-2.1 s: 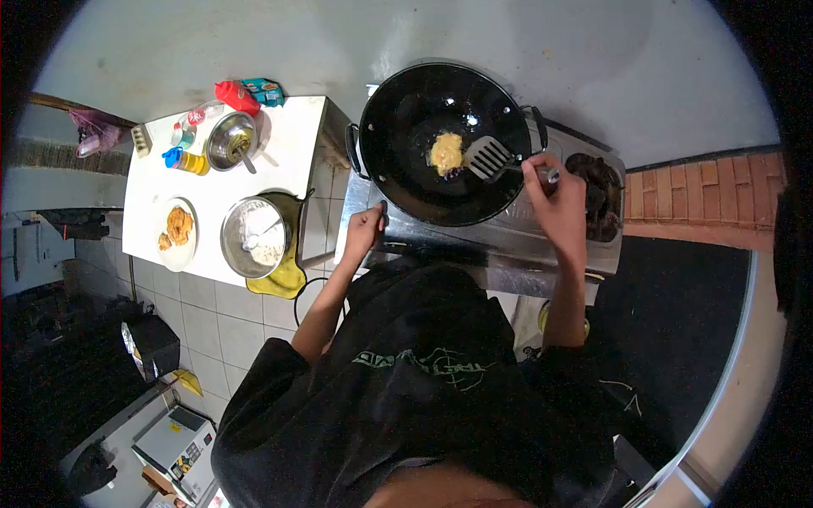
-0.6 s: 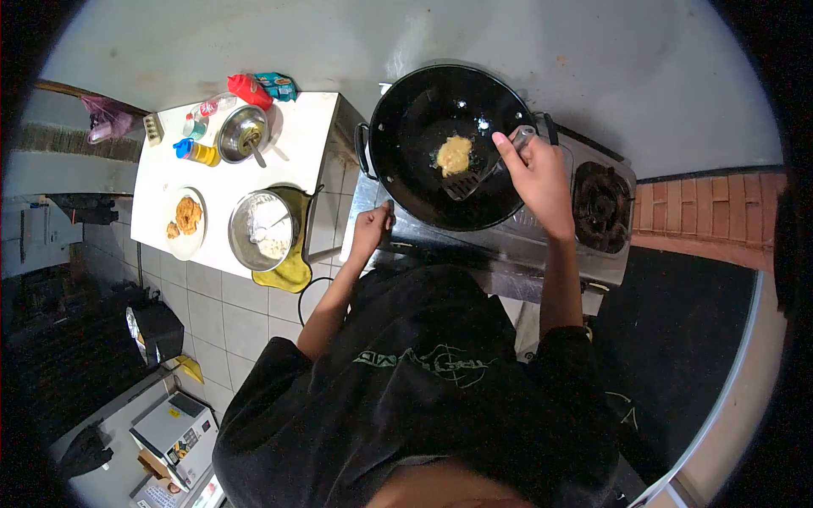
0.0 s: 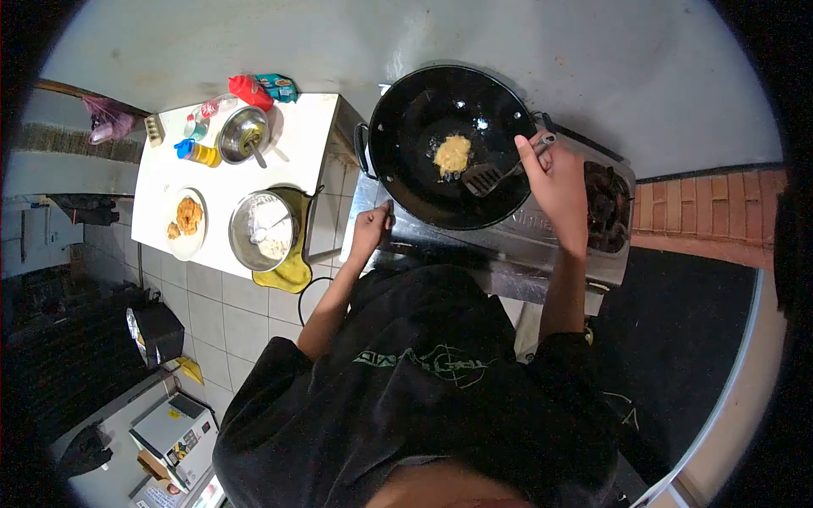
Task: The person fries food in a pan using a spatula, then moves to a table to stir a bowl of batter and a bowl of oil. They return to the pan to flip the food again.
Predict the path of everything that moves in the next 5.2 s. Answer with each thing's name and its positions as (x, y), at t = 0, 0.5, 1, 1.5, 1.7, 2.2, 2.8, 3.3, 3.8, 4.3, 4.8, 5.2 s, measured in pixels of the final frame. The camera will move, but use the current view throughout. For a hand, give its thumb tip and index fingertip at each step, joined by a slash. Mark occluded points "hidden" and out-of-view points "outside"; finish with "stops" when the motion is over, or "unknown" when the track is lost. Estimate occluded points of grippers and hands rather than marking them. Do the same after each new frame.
slotted metal spatula: (503, 171) (452, 184) (447, 182) (448, 180) (457, 171) (464, 174) (461, 177) (435, 162) (421, 149) (493, 149) (508, 164) (509, 170)
left hand: (385, 199)/(383, 225) (385, 199)/(386, 226) (386, 201)/(384, 227) (386, 200)/(384, 227) (386, 201)/(384, 227) (386, 198)/(386, 225) (386, 200)/(386, 227) (385, 200)/(385, 226) (385, 200)/(384, 227) (386, 200)/(385, 227) (411, 238)/(400, 245) (393, 205)/(391, 227)
right hand: (522, 136)/(535, 156) (484, 145)/(493, 167) (496, 148)/(492, 167) (502, 148)/(493, 164) (513, 143)/(504, 155) (486, 188)/(489, 185) (478, 195)/(483, 191) (455, 180)/(462, 173) (446, 170)/(452, 161) (518, 159)/(520, 159) (522, 177)/(526, 179) (522, 173)/(529, 176)

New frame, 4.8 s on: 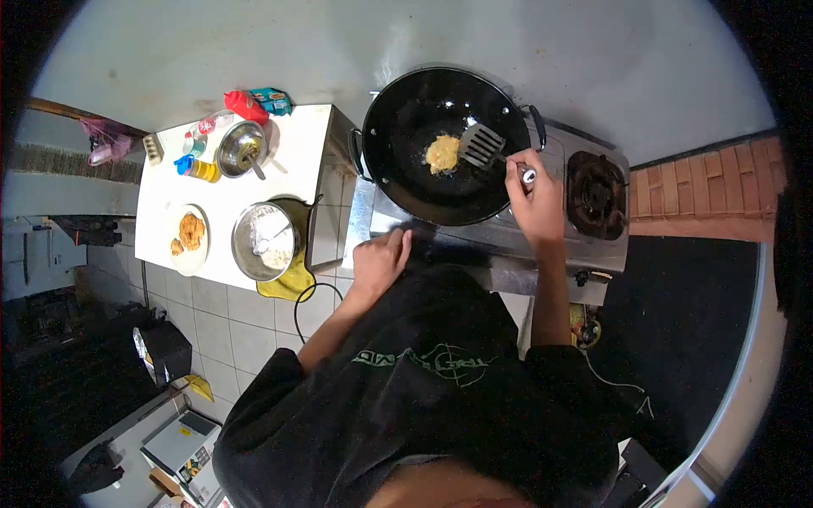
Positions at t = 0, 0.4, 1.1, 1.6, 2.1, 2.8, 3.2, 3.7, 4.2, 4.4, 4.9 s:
slotted metal spatula: (497, 155) (498, 161) (493, 173) (491, 175) (470, 170) (464, 176) (469, 172) (484, 177) (467, 180) (463, 184) (478, 182)
left hand: (409, 236)/(399, 244) (390, 206)/(389, 228) (356, 162)/(352, 174) (342, 158)/(345, 169) (371, 221)/(367, 225) (376, 226)/(379, 231) stops
right hand: (511, 165)/(515, 167) (511, 161)/(518, 165) (515, 167)/(518, 173) (517, 173)/(519, 181) (500, 171)/(501, 178) (480, 182)/(491, 185) (485, 172)/(485, 183) (495, 181)/(498, 185) (491, 249)/(508, 244) (483, 248)/(494, 232) (502, 227)/(507, 221)

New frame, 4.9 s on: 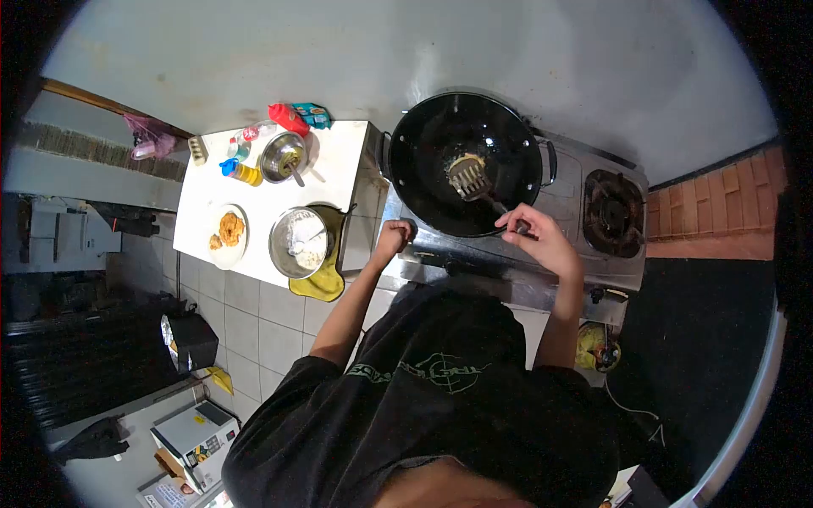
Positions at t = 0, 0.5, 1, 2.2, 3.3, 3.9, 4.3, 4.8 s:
slotted metal spatula: (486, 194) (493, 179) (488, 168) (499, 168) stops
left hand: (403, 231)/(407, 235) (400, 234)/(404, 236) (401, 234)/(405, 239) (401, 233)/(403, 238) (425, 260)/(405, 234) (428, 264)/(414, 234) stops
right hand: (508, 235)/(512, 230) (520, 188)/(518, 170) (511, 156)/(511, 148) (502, 146)/(512, 147) stops

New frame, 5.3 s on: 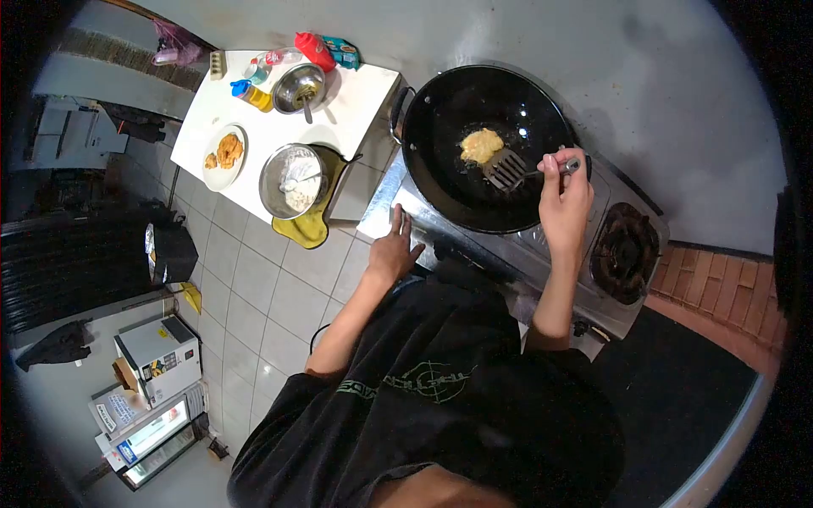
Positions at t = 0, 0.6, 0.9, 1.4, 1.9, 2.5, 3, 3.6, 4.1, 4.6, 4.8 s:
right hand: (549, 151)/(554, 158) (544, 155)/(552, 161) (544, 161)/(551, 166) (543, 160)/(552, 165) (540, 158)/(548, 164) (543, 160)/(553, 167) (536, 162)/(545, 169) stops

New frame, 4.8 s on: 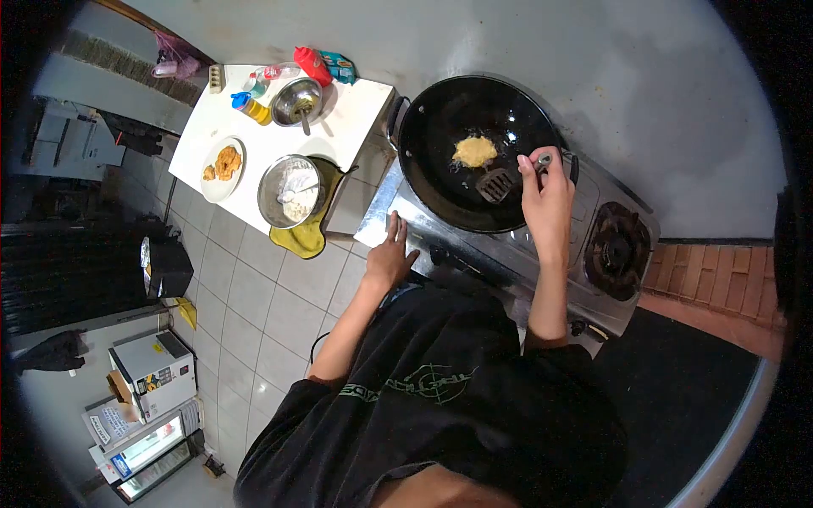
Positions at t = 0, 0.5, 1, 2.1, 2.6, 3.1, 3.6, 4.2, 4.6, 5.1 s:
slotted metal spatula: (512, 179) (514, 177) (517, 180) (507, 183) (514, 185) (507, 175) (509, 148) (495, 123) (520, 132) (525, 177)
golden battered fritter: (475, 152) (475, 152) (475, 152) (475, 152) (475, 152) (475, 152) (475, 141) (471, 129) (476, 159) (478, 155)
right hand: (524, 154)/(534, 160) (531, 155)/(540, 163) (532, 154)/(540, 160) (529, 158)/(537, 166) (530, 161)/(539, 168) (523, 154)/(530, 161) (522, 118)/(531, 125) (497, 86)/(514, 92) (527, 99)/(539, 107) (538, 151)/(548, 157)

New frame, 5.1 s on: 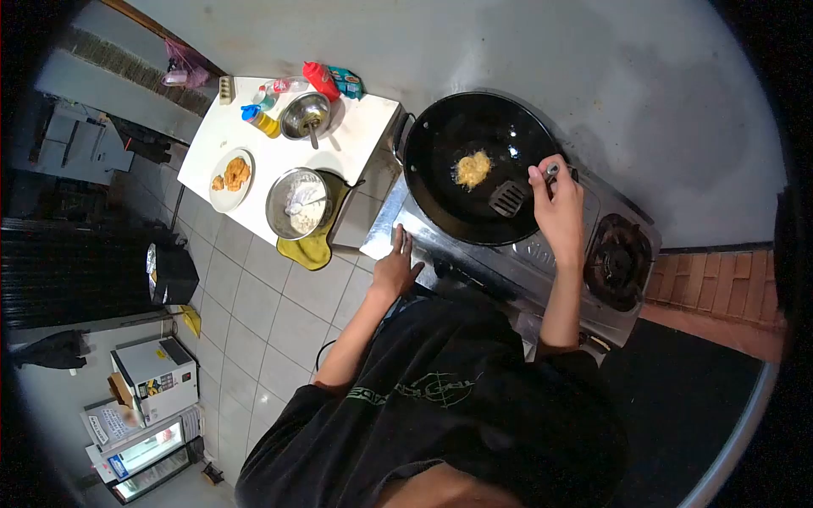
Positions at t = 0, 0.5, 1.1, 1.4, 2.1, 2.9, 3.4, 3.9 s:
slotted metal spatula: (523, 190) (524, 188) (515, 182) (516, 183) (513, 180) (526, 167) (526, 178) (516, 179)

